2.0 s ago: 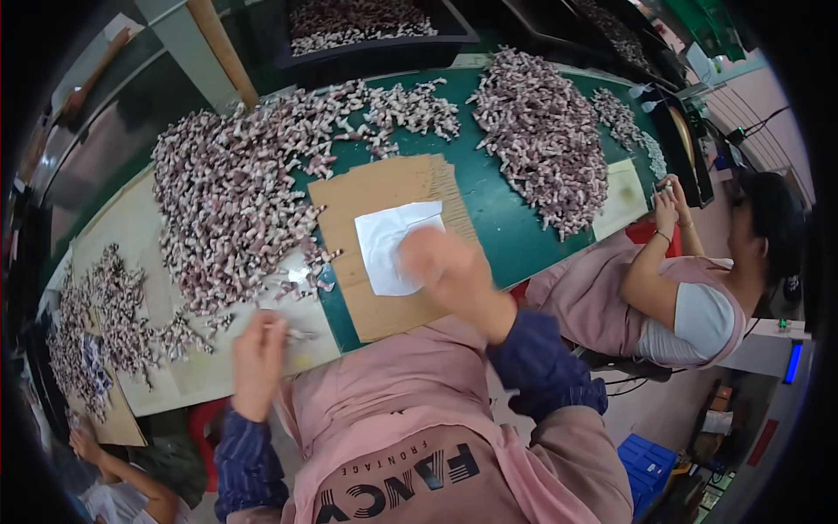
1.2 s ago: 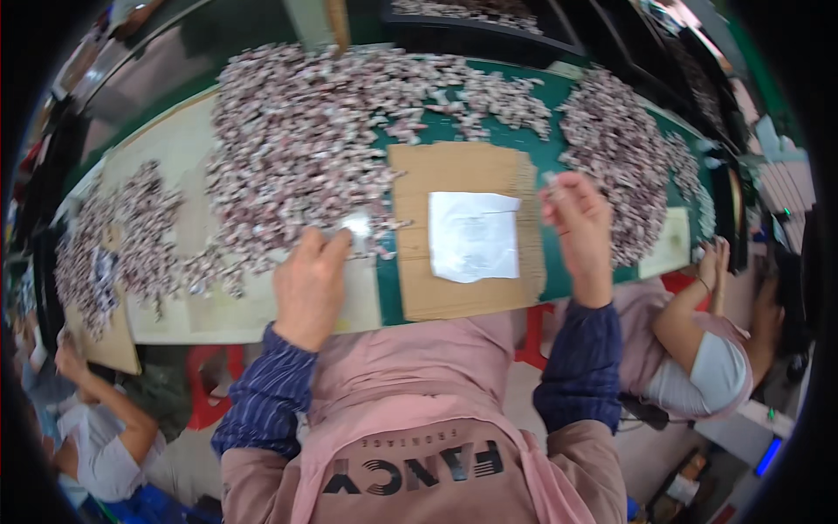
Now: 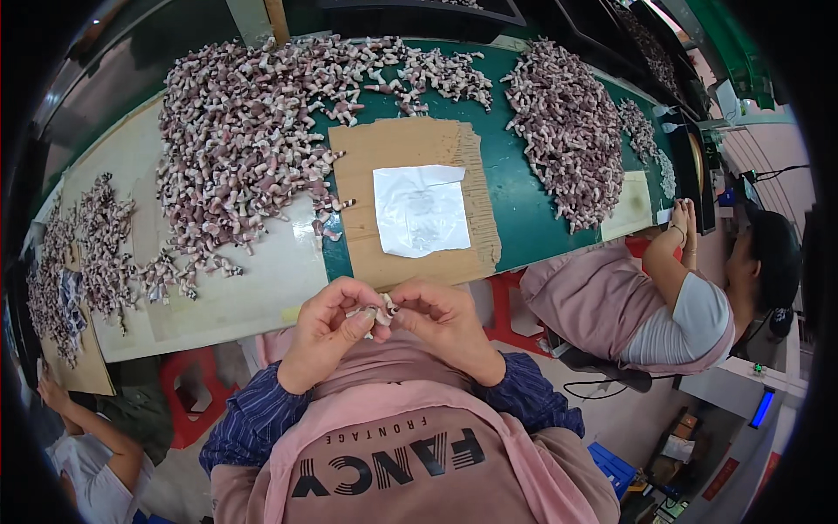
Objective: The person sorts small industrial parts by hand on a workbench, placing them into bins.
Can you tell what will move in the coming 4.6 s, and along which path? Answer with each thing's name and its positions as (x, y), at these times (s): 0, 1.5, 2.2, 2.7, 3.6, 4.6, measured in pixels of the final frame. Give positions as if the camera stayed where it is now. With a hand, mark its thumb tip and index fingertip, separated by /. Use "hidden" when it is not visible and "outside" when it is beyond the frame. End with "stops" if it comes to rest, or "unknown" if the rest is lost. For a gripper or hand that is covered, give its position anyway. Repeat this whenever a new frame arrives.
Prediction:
mauve and white toy figurine: (377, 314) (376, 295) (381, 294) (380, 310) (209, 273) (227, 267)
small white figurine limb: (389, 303) (436, 236) (394, 289) (389, 312) hidden hidden
small white figurine limb: hidden hidden hidden hidden (482, 97) (507, 163)
left hand: (369, 313)/(376, 302) (362, 293)/(378, 287) (367, 288)/(376, 294) (375, 305)/(378, 312) (195, 268)/(190, 262) (219, 285)/(214, 266)
right hand: (398, 312)/(388, 299) (451, 245)/(444, 234) (415, 296)/(409, 283) (398, 321)/(399, 310) (488, 108)/(484, 99) (510, 169)/(512, 162)

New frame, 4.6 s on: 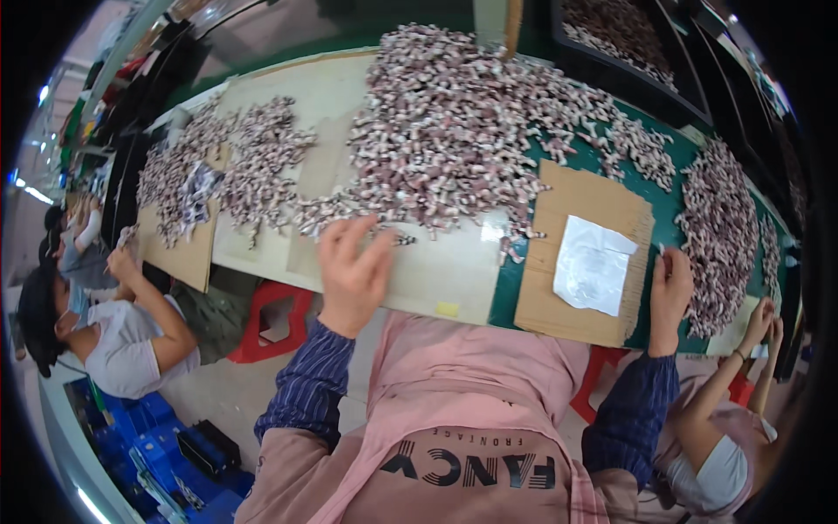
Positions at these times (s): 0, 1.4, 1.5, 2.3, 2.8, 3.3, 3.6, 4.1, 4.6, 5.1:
mauve and white toy figurine: hidden hidden (407, 220) (375, 224) (352, 232) (460, 283) (507, 313) (526, 308) (541, 304) (533, 320)
small white figurine limb: (661, 249) (666, 251) (666, 251) (660, 246) (642, 259) (591, 291) (587, 290) (582, 292) (557, 310) (544, 324)
left hand: (380, 250)/(386, 232) (400, 214)/(396, 183) (408, 234)/(402, 204) (370, 234)/(365, 214) (360, 238)/(356, 219) (457, 275)/(469, 262) (499, 299)/(514, 292) (519, 294)/(524, 293) (529, 297)/(530, 291) (520, 305)/(521, 309)
right hand: (662, 256)/(665, 250) (662, 259)/(665, 256) (662, 259)/(666, 255) (660, 256)/(664, 247) (644, 270)/(648, 264) (599, 298)/(603, 291) (597, 304)/(596, 294) (595, 306)/(593, 299) (563, 322)/(572, 314) (548, 335)/(556, 326)

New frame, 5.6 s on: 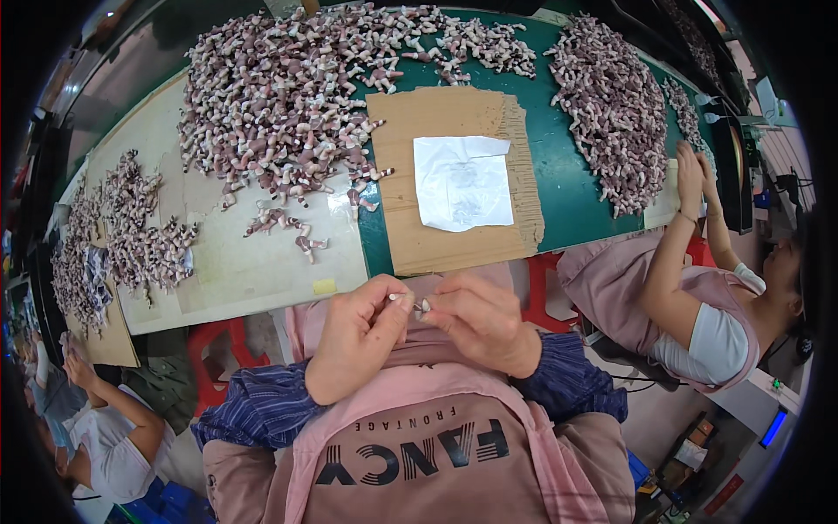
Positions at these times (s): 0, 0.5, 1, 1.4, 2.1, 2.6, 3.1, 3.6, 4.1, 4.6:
mauve and white toy figurine: (411, 305) (251, 241) hidden hidden hidden hidden hidden hidden hidden hidden
mauve and white toy figurine: hidden hidden (258, 223) (258, 223) (258, 230) (234, 217) (294, 256) (386, 273) (403, 258) (411, 255)
small white figurine limb: hidden hidden hidden (524, 88) (553, 158) (539, 176) (478, 213) (469, 212) (464, 219) (423, 256)
left hand: (409, 302)/(414, 307) (236, 240)/(241, 244) (211, 239)/(208, 230) (254, 253)/(255, 246) (256, 252)/(250, 241) (231, 227)/(223, 215) (279, 244)/(290, 228) (371, 264)/(384, 252) (389, 255)/(396, 245) (394, 251)/(400, 245)
right hand: (427, 315)/(433, 302) (491, 120)/(488, 110) (526, 79)/(522, 69) (528, 90)/(534, 89) (557, 163)/(553, 160) (539, 186)/(541, 179) (494, 221)/(494, 211) (489, 222)/(478, 211) (481, 229)/(474, 222) (442, 265)/(441, 252)

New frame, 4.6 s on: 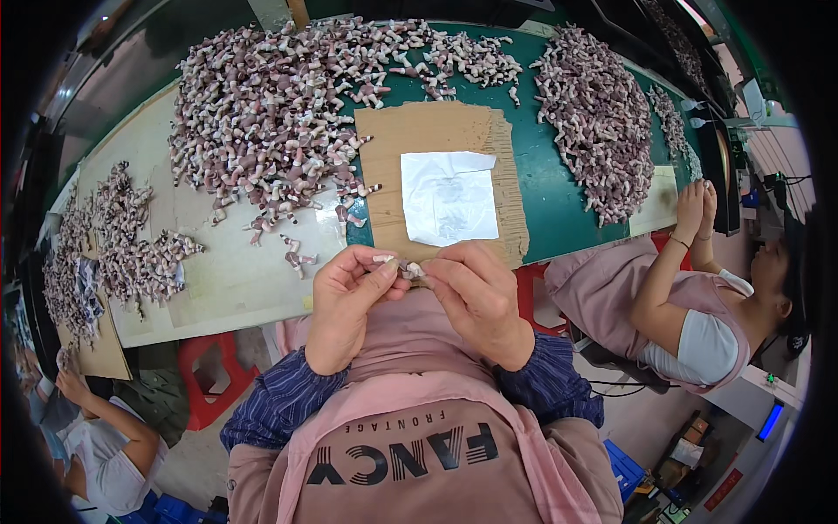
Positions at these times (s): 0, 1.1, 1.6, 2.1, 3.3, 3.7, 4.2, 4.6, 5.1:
mauve and white toy figurine: (403, 269) (314, 265) hidden hidden hidden hidden hidden hidden hidden
mauve and white toy figurine: hidden hidden hidden (233, 238) (403, 287) (405, 282) (413, 273) (409, 280) (382, 284)
small white figurine limb: hidden hidden hidden (489, 180) (464, 233) (458, 226) (446, 249) (421, 276) (393, 287)
left hand: (387, 264)/(392, 257) (292, 261)/(298, 264) (216, 249)/(206, 238) (247, 242)/(237, 236) (388, 280)/(399, 271) (392, 275)/(403, 274) (396, 266)/(405, 267) (398, 271)/(402, 277) (377, 279)/(383, 282)
right hand: (433, 277)/(433, 265) (474, 193)/(472, 181) (525, 101)/(528, 94) (500, 194)/(499, 180) (477, 240)/(475, 230) (476, 236)/(468, 227) (457, 260)/(458, 253) (436, 286)/(435, 276) (405, 297)/(405, 292)

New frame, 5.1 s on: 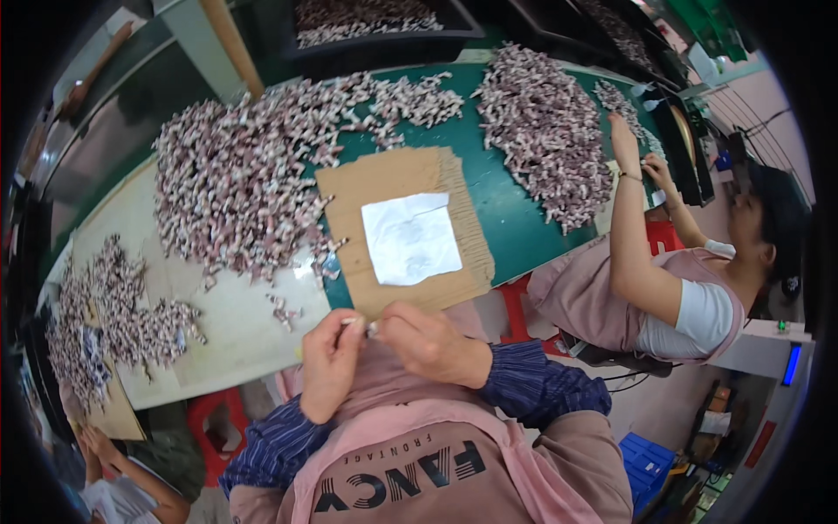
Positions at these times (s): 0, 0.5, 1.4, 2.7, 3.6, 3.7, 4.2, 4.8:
mauve and white toy figurine: (283, 313) (283, 313) (244, 314) (303, 335) (368, 314) (368, 314) (367, 327) (371, 358)
small white figurine limb: hidden hidden (485, 180) (434, 259) (389, 308) (386, 309) (384, 323) (382, 354)
left hand: (359, 322)/(365, 324) (167, 313)/(161, 310) (249, 315)/(240, 320) (292, 323)/(297, 311) (358, 308)/(363, 301) (360, 308)/(364, 302) (367, 324)/(369, 321) (360, 350)/(360, 383)
right hand: (386, 335)/(385, 331) (470, 114)/(477, 110) (488, 188)/(487, 185) (449, 265)/(441, 258) (408, 312)/(406, 301) (406, 314)/(401, 302) (396, 328)/(392, 318) (394, 361)/(393, 355)

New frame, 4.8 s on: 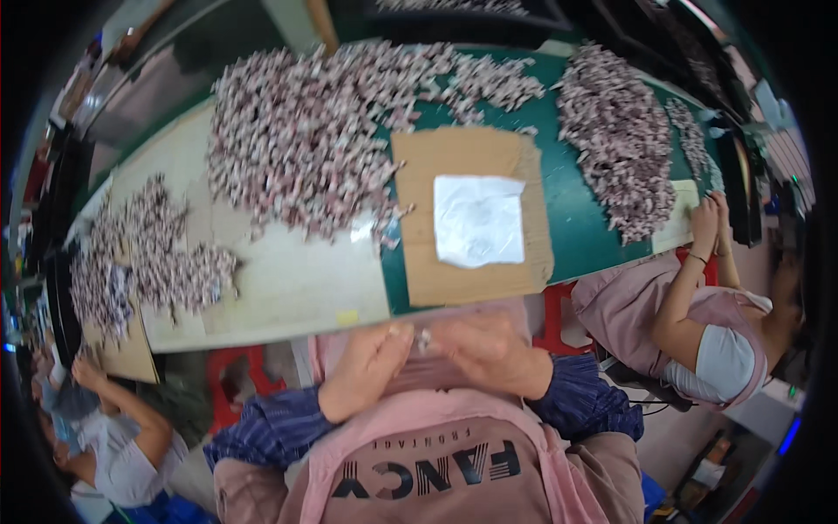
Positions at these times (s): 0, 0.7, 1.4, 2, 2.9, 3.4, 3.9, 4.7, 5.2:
mauve and white toy figurine: (419, 339) (284, 257) (267, 249) hidden hidden hidden hidden hidden hidden
small white glue bottle: hidden hidden hidden hidden (521, 282) (516, 282) (517, 281) (524, 97) hidden
small heap of toy figurines: (173, 253) (173, 253) (173, 253) (152, 265) (136, 212) (140, 215) (150, 224) (139, 239) (139, 239)
left hand: (403, 329)/(397, 362) (268, 264)/(271, 294) (251, 263)/(253, 286) (244, 262)/(226, 240) (164, 188)/(153, 176) (177, 196)/(162, 177) (218, 214)/(204, 189) (245, 246)/(230, 223) (250, 244)/(235, 221)
right hand: (437, 345)/(437, 339) outside unknown

